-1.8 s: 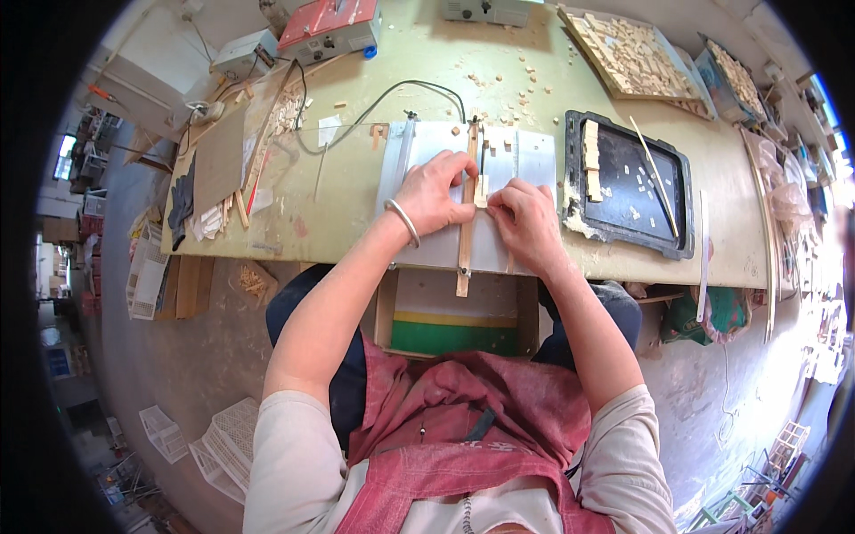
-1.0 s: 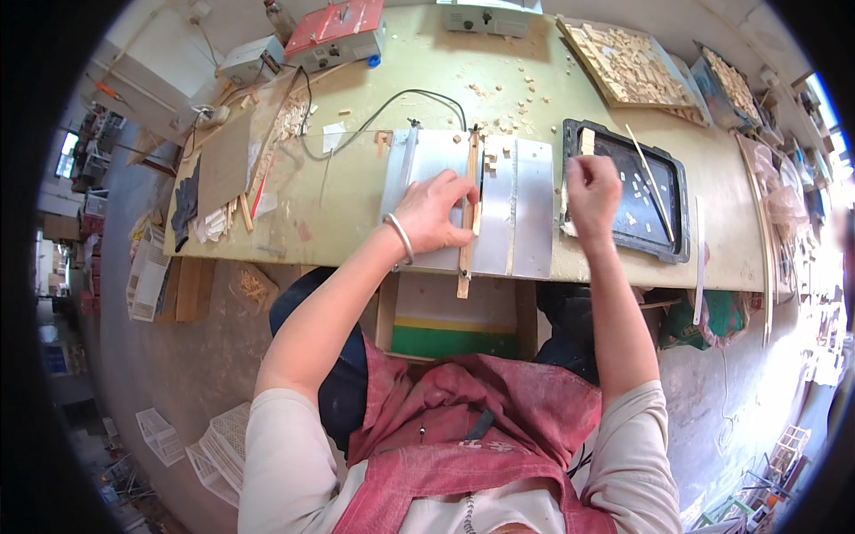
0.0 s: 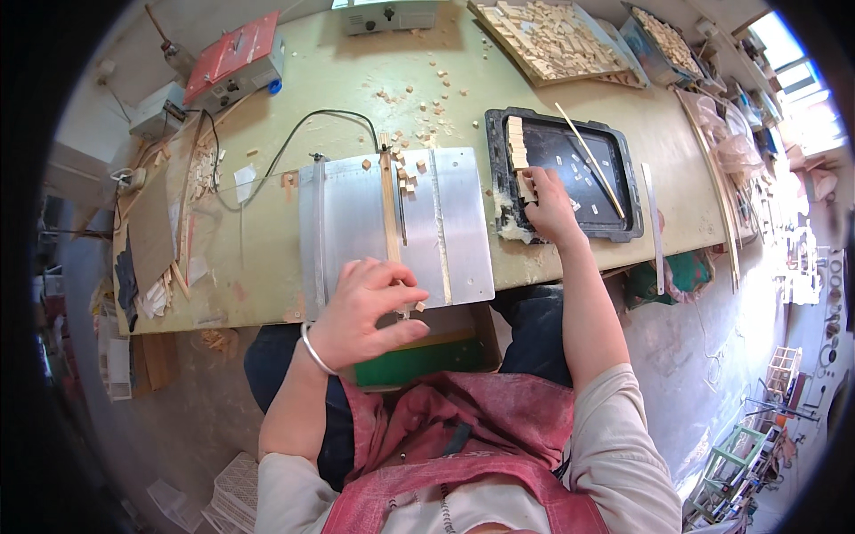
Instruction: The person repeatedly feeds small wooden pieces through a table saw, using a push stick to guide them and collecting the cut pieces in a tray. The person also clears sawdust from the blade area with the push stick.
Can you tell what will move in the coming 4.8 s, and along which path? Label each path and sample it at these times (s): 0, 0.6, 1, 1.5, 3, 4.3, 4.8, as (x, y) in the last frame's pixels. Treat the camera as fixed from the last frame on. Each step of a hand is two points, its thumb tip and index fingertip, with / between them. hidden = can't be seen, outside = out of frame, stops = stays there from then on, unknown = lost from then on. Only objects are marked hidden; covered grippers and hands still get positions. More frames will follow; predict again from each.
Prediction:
small pale wooden block: (526, 187) (527, 194) (527, 194) (529, 203) (410, 281) (407, 281) (407, 267)
left hand: (421, 332)/(418, 303) (435, 339)/(432, 301) (432, 334)/(428, 298) (420, 322)/(415, 289) (407, 287)/(403, 248) (406, 284)/(400, 248) (402, 274)/(395, 242)
right hand: (537, 203)/(528, 174) (537, 208)/(536, 183) (540, 215)/(536, 196) (528, 215)/(540, 191) (436, 269)/(430, 253) (432, 284)/(427, 251) (430, 270)/(424, 239)

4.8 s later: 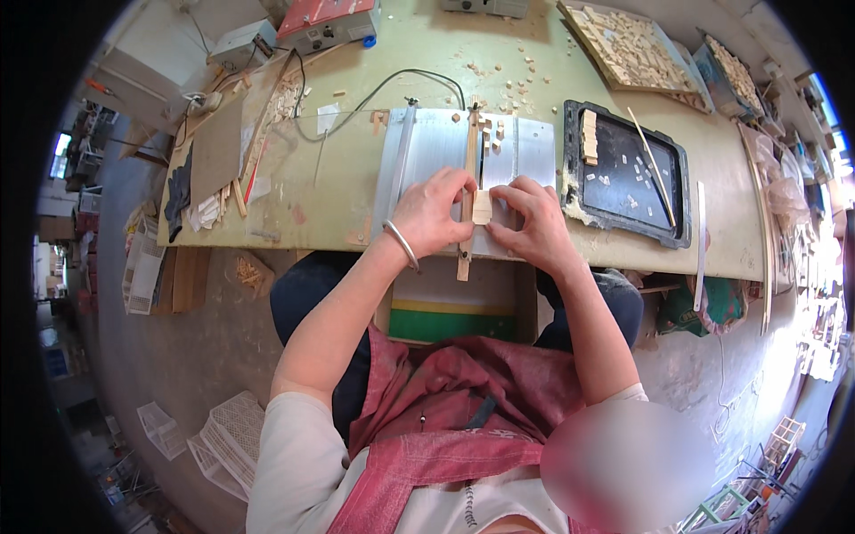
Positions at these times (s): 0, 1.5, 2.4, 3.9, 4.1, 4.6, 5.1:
small pale wooden block: (482, 207) (485, 183) (479, 215) (481, 179) (481, 176) (482, 163) hidden
left hand: (469, 224)/(468, 193) (471, 203)/(470, 171) (470, 235)/(470, 199) (471, 197)/(468, 168) (471, 193)/(468, 164) (474, 183)/(469, 153) (472, 273)/(466, 266)
right hand: (495, 226)/(495, 197) (497, 201)/(500, 171) (488, 235)/(493, 208) (545, 191)/(550, 193) (555, 192)/(559, 194) (562, 190)/(566, 193) (552, 188)/(556, 190)

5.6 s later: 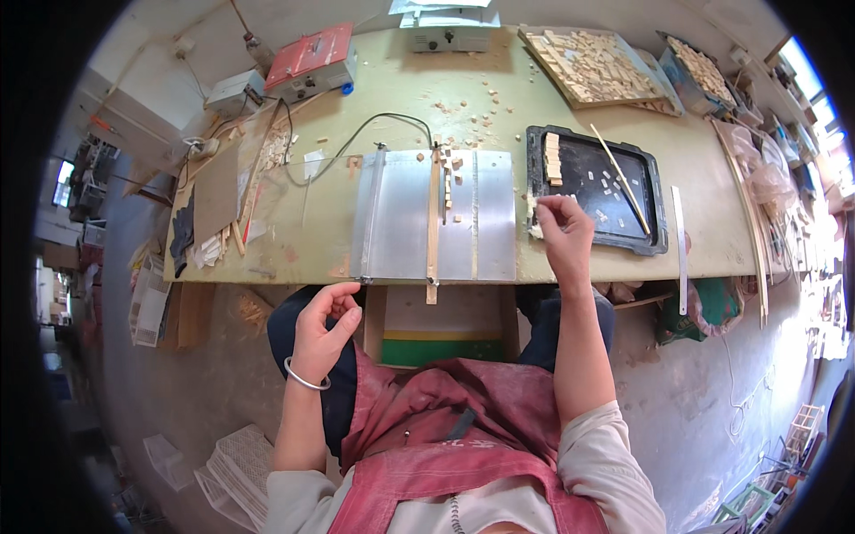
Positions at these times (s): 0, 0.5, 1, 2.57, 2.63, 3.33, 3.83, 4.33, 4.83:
long thin wooden push stick: (623, 178) (623, 178) (614, 171) (516, 175) (517, 174) (512, 164) (512, 167) (514, 170) (521, 185)
left hand: (358, 310)/(357, 289) (376, 330)/(376, 313) (386, 317)/(348, 291) (399, 286)/(383, 260) (398, 285)/(384, 261) (396, 285)/(390, 265) (399, 286)/(387, 263) (395, 284)/(389, 266) (394, 293)/(376, 267)
right hand: (538, 207)/(537, 202) (559, 198)/(562, 188) (633, 218)/(639, 209) (574, 187)/(571, 184) (576, 188)/(573, 185) (571, 182)/(568, 178) (574, 174)/(570, 170) (574, 178)/(572, 174) (577, 197)/(573, 192)

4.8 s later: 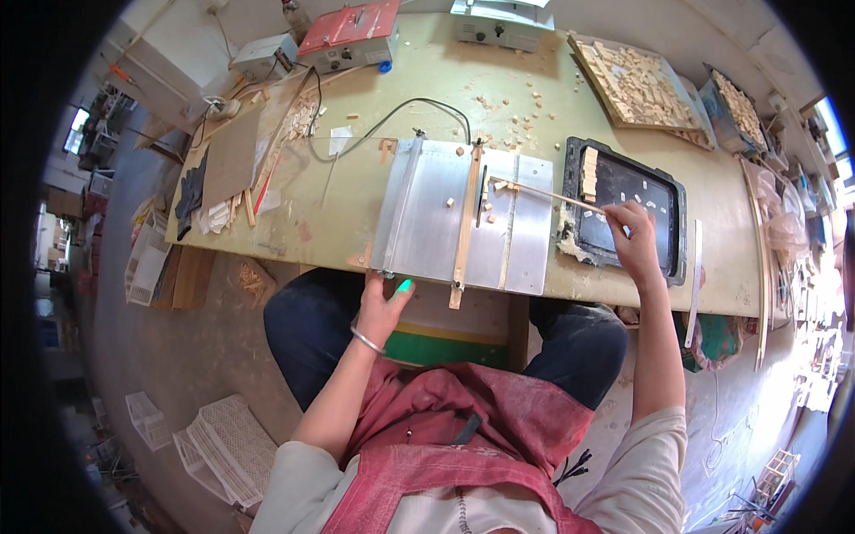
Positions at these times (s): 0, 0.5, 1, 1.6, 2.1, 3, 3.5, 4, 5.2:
long thin wooden push stick: (556, 196) (562, 213) (562, 216) (573, 220) (566, 215) (637, 191) (629, 195) (624, 194) (620, 197)
bunch of small cut wood cubes: (501, 188) (496, 210) stops
left hand: (409, 287)/(394, 259) (391, 299)/(392, 284) (412, 286)/(396, 259) (419, 275)/(413, 261) (418, 290)/(396, 259) (430, 273)/(417, 250) (430, 278)/(415, 263) (428, 270)/(413, 246) (424, 271)/(408, 244)
right hand: (610, 218)/(606, 213) (612, 242)/(609, 235) (613, 249)/(611, 243) (621, 252)/(617, 246) (615, 245)/(612, 239) (637, 260)/(636, 249) (632, 256)/(631, 248) (629, 256)/(628, 248) (625, 259)/(623, 250)

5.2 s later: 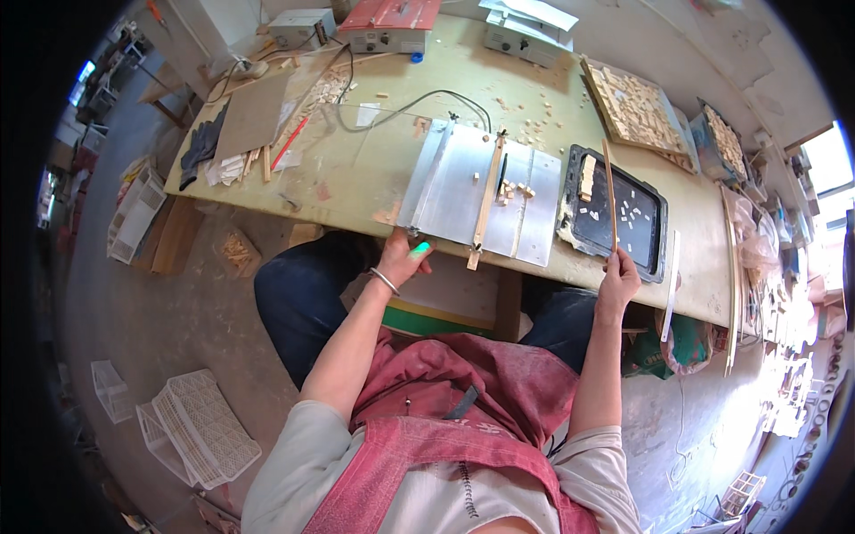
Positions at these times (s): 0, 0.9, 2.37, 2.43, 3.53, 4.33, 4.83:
long thin wooden push stick: (612, 199) (552, 217) (561, 227) (562, 226) (581, 204) stops
bunch of small cut wood cubes: (513, 191) (512, 192) (501, 220) (502, 219) (512, 226) hidden hidden
left hand: (430, 245)/(417, 219) (455, 182)/(457, 170) (483, 220)/(480, 208) (485, 221)/(482, 206) (492, 234)/(497, 219) (514, 228)/(520, 224) (517, 232)/(519, 226)
right hand: (612, 253)/(611, 245) (592, 247)/(589, 242) (600, 269)/(598, 262) (602, 269)/(599, 262) (602, 259)/(600, 254) stops

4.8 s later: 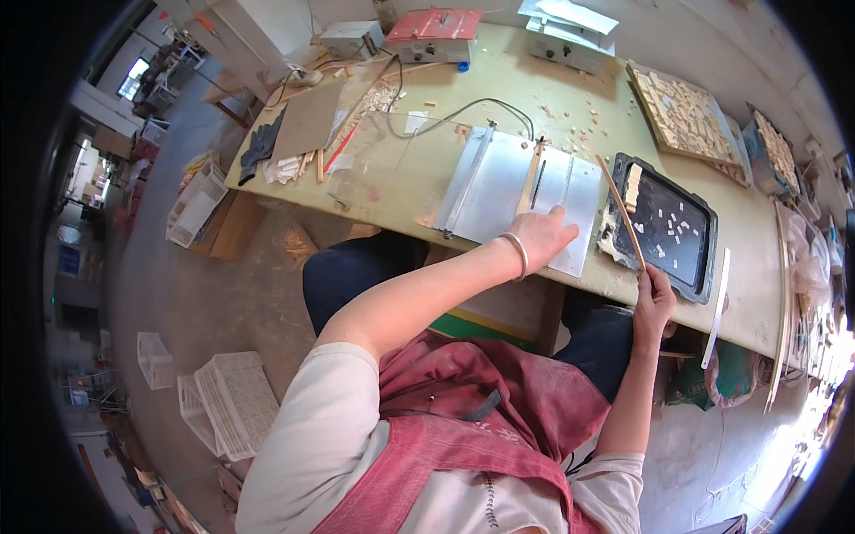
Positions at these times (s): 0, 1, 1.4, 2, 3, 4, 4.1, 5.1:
left hand: (556, 241)/(559, 235) (422, 156)/(420, 151) (440, 149)/(443, 144) (544, 242)/(547, 237) (536, 232)/(541, 225) (551, 274)/(560, 268) (552, 270)/(558, 266) (556, 264)/(561, 258)

